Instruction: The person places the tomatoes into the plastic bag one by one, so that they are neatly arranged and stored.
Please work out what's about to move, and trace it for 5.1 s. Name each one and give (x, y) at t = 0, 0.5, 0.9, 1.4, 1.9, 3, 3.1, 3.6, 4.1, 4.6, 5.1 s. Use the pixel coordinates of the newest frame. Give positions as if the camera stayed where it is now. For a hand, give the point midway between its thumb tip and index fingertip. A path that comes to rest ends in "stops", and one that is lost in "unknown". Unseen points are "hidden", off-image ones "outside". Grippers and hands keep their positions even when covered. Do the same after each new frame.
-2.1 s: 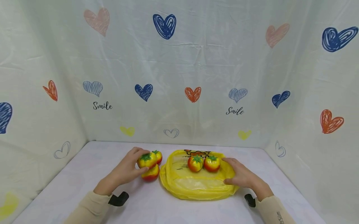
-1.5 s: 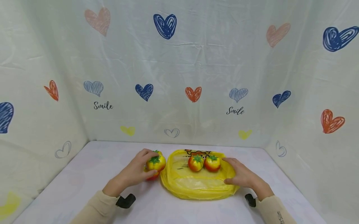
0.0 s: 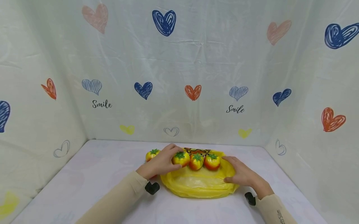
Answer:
left hand: (181, 161) (182, 162) (181, 162) (182, 162) (182, 163) (180, 160) (179, 160) (171, 160) (158, 159) (150, 165) (149, 169)

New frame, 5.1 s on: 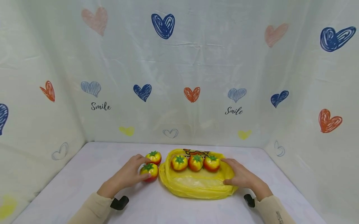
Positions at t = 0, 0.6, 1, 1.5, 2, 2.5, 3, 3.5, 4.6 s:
yellow-red tomato with green stem: (149, 172) (150, 172) (149, 172) (150, 172) (150, 172) (150, 172) (149, 170) (153, 168) (176, 167)
left hand: (149, 171) (149, 173) (150, 175) (151, 175) (151, 175) (151, 175) (150, 173) (153, 169) (177, 169)

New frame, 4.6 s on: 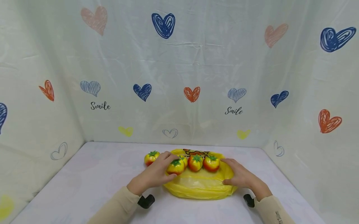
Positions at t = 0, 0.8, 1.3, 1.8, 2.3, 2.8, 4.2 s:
yellow-red tomato with green stem: (176, 167) (192, 171) (201, 175) (206, 176) stops
left hand: (177, 169) (194, 174) (204, 178) (209, 179) (210, 179) (209, 179) (188, 176)

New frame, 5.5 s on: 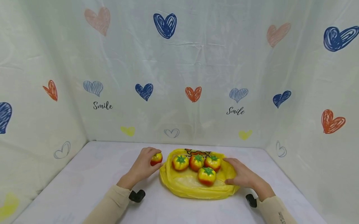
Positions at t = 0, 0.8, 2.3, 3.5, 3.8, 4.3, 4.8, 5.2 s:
yellow-red tomato with green stem: (155, 159) (155, 157) (155, 159) (160, 155) (163, 156) (168, 159) (174, 162) (176, 164)
left hand: (159, 160) (154, 157) (155, 158) (160, 156) (164, 156) (170, 160) (175, 164) (178, 166)

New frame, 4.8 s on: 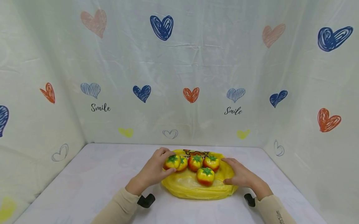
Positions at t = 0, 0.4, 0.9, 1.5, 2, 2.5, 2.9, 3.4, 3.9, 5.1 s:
yellow-red tomato with green stem: (172, 162) (174, 165) (178, 168) (185, 173) (187, 173) stops
left hand: (174, 164) (176, 166) (181, 169) (187, 176) stops

